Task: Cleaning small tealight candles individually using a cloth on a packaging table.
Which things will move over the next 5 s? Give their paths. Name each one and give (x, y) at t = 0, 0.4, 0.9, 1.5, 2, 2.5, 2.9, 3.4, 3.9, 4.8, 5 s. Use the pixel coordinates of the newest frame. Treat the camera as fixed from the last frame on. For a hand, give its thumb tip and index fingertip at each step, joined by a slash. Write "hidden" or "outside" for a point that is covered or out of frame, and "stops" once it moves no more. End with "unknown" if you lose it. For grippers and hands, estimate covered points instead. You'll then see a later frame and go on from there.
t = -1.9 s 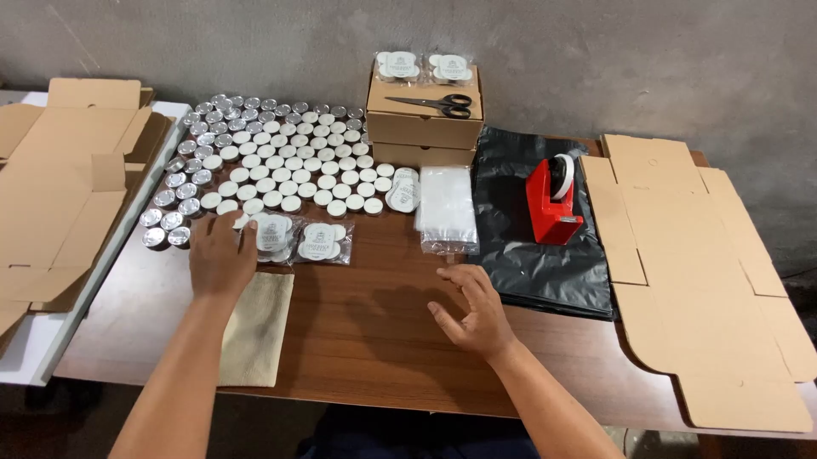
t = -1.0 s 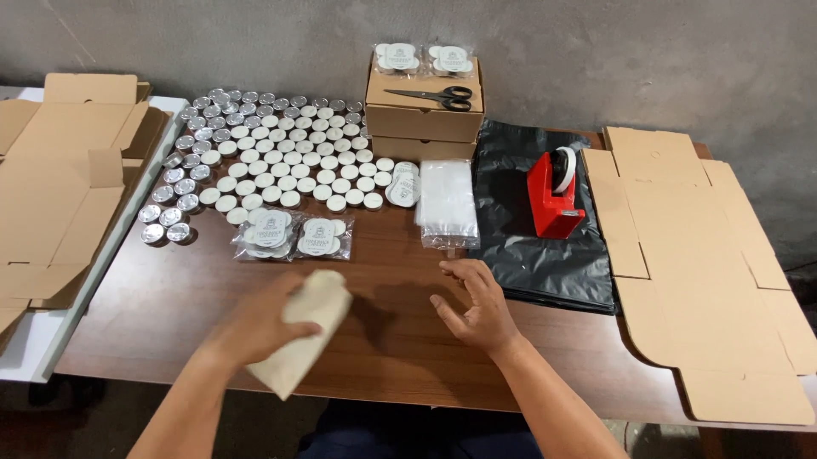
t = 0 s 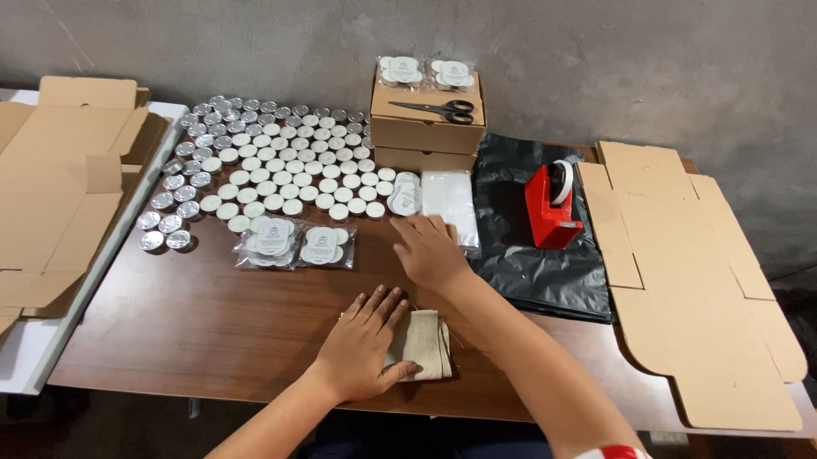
beige folded cloth: (406, 344) (402, 346) (390, 344) (384, 338) (387, 339) (383, 337) stops
white tealight candle in metal cup: (375, 209) (382, 236) (403, 326) (399, 344) (399, 349) (392, 351) (393, 350) (398, 346) (395, 338) (389, 349) (388, 350)
left hand: (420, 365)/(406, 300) (411, 376)/(393, 300) (404, 376)/(363, 308) (405, 378)/(361, 304) (398, 371)/(365, 305) (397, 377)/(364, 306) (398, 376)/(363, 306) (406, 383)/(362, 305) (404, 384)/(361, 305) (401, 379)/(362, 306) (398, 375)/(363, 306)
right hand: (397, 246)/(393, 221) (379, 246)/(386, 236) (401, 339)/(386, 316) (391, 363)/(395, 336) (387, 365)/(406, 346) (379, 367)/(395, 344) (383, 367)/(390, 342) (396, 360)/(393, 336) (393, 352)/(391, 328) (384, 364)/(383, 334) (385, 365)/(384, 337)

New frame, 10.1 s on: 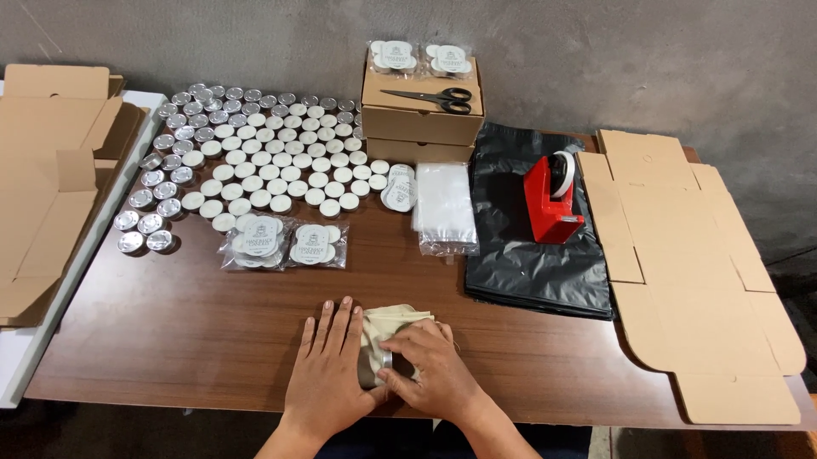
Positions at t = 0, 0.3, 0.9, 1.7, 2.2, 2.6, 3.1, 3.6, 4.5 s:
white tealight candle in metal cup: (387, 360) (387, 350) (384, 351) (394, 348) (392, 343) (394, 352) (399, 338) (398, 347) (402, 352)
left hand: (395, 377)/(359, 310) (400, 381)/(358, 307) (399, 383)/(358, 308) (403, 385)/(357, 309) (398, 382)/(359, 308) (396, 381)/(360, 308) (404, 377)/(366, 300) (404, 380)/(371, 299) (384, 364)/(368, 299)
right hand: (377, 374)/(378, 347) (380, 361)/(381, 338) (381, 362)/(382, 339) (382, 363)/(382, 333) (383, 357)/(384, 328) (383, 364)/(381, 341) (388, 348)/(393, 325) (386, 361)/(387, 335) (388, 364)/(393, 341)

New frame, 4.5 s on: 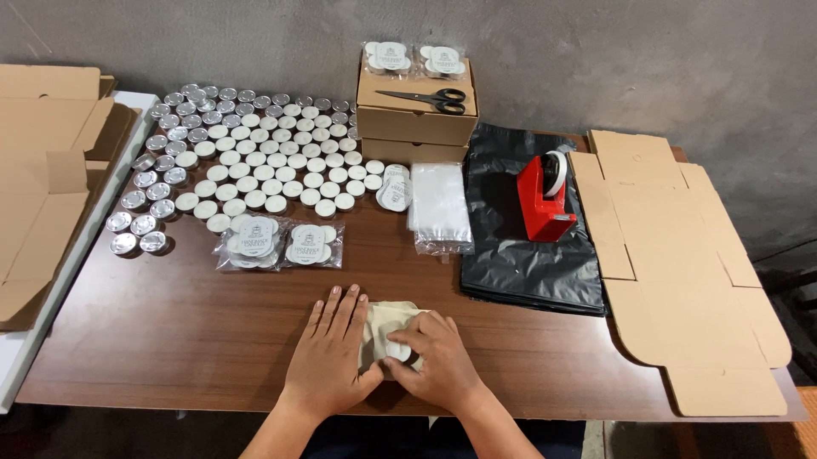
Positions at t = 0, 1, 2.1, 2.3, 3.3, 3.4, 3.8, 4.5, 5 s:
white tealight candle in metal cup: (398, 349) (397, 334) (403, 331) (402, 330) (402, 329) (403, 330) (396, 347) (397, 350) (398, 338)
right hand: (385, 362)/(389, 339) (393, 344)/(397, 324) (396, 342)/(398, 312) (389, 346)/(399, 319) (395, 340)/(397, 315) (402, 333)/(400, 326) (390, 357)/(391, 338) (395, 348)/(391, 345) (392, 349)/(392, 327)

